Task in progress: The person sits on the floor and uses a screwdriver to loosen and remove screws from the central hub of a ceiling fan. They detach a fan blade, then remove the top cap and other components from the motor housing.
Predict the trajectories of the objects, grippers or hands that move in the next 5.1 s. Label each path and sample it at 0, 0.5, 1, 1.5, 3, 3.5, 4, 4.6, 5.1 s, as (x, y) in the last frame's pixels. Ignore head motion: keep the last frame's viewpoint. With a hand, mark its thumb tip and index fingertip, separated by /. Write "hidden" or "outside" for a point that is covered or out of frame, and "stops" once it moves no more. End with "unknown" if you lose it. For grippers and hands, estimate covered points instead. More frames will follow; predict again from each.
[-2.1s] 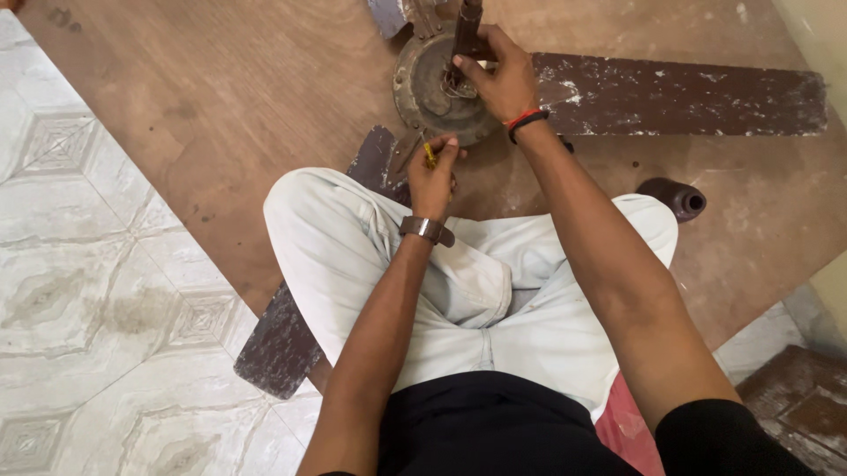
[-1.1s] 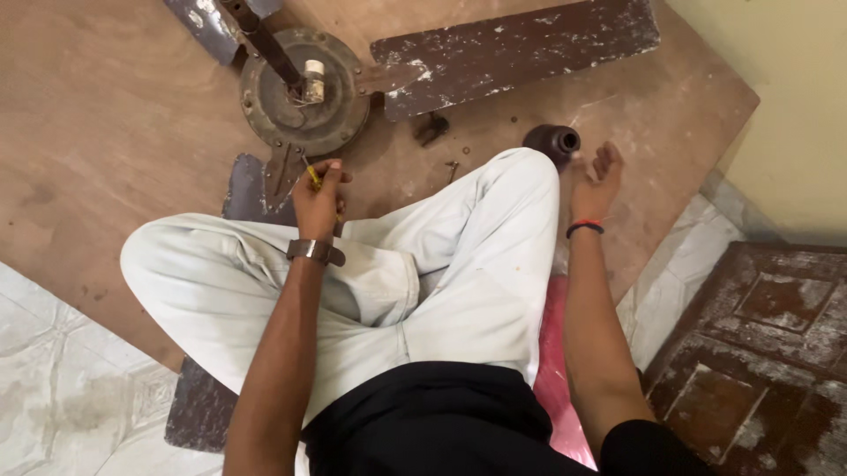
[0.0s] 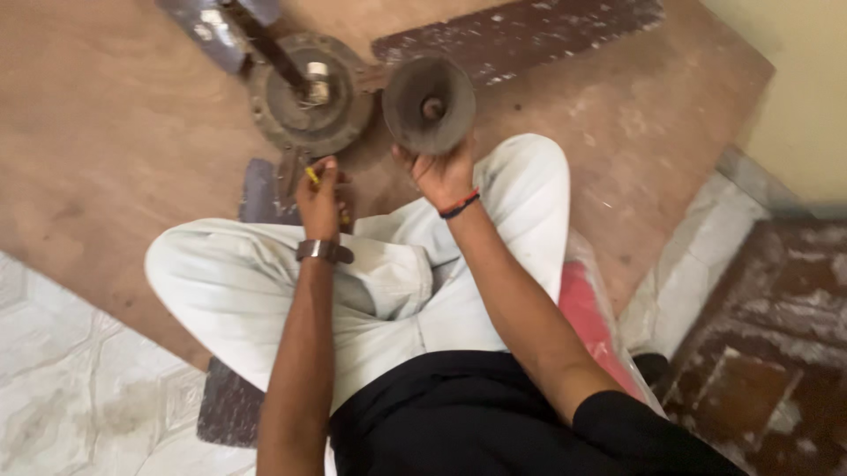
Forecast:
yellow screwdriver: (314, 177) (333, 180) (319, 166) (321, 160) hidden hidden hidden hidden hidden
dark brown bell-shaped fan cap: (429, 104) (399, 152) (387, 156) (407, 161) (309, 51) (288, 42) (272, 35) (276, 41) (280, 45)
left hand: (330, 163)/(334, 161) (334, 169)/(316, 151) (325, 158)/(337, 161) (328, 156)/(337, 147) (308, 153)/(343, 156) (306, 150)/(344, 153) (309, 151)/(347, 153) stops
right hand: (465, 116)/(424, 105) (424, 145)/(389, 146) (424, 137)/(389, 135) (421, 144)/(379, 153) (325, 75)/(367, 6) unknown

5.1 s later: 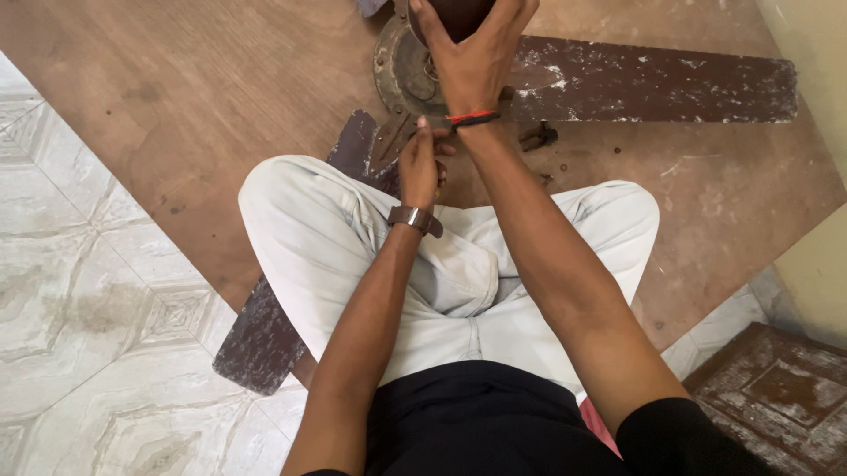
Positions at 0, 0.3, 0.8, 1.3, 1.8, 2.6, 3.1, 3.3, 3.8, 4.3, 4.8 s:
yellow screwdriver: hidden hidden hidden hidden hidden hidden (448, 165) (461, 155) (482, 143) (487, 133) (468, 170)
dark brown bell-shaped fan cap: (457, 15) (456, 18) (456, 27) (455, 31) (450, 41) (451, 56) (447, 59) (447, 59) (445, 63) (453, 66) (460, 75)
left hand: (421, 122)/(448, 136) (421, 123)/(449, 136) (423, 123)/(450, 137) (424, 123)/(451, 138) (425, 125)/(447, 149) (423, 129)/(446, 141) (448, 141)/(461, 148) (457, 128)/(457, 126) (469, 70)/(441, 27) (472, 78)/(441, 31) (446, 41)/(440, 43)
right hand: (417, 3)/outside (416, 15)/outside (418, 24)/outside (416, 26)/(491, 1) (416, 48)/(487, 19) (423, 70)/(486, 34) (461, 181)/(454, 174) (468, 174)/(464, 166) (485, 164)/(489, 162) (490, 152)/(493, 150) (480, 185)/(482, 172)

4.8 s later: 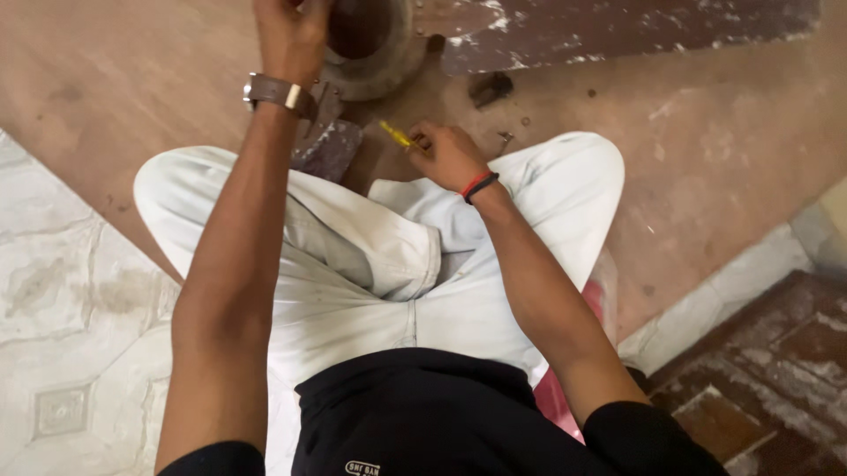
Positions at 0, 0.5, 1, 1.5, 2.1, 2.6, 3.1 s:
yellow screwdriver: (397, 135) (630, 58) (500, 119) (485, 104) (447, 125) (455, 132) (460, 124)
left hand: outside (351, 62)/(336, 41) (392, 119)/(384, 101) (394, 126)/(388, 104) (400, 148)/(400, 133) (404, 133)/(409, 135) (413, 150)/(408, 138)
right hand: (412, 151)/(414, 135) (616, 85)/(624, 75) (515, 124)/(513, 120) (468, 118)/(467, 118) (421, 131)/(414, 144) (420, 138)/(418, 127) (429, 129)/(426, 135)

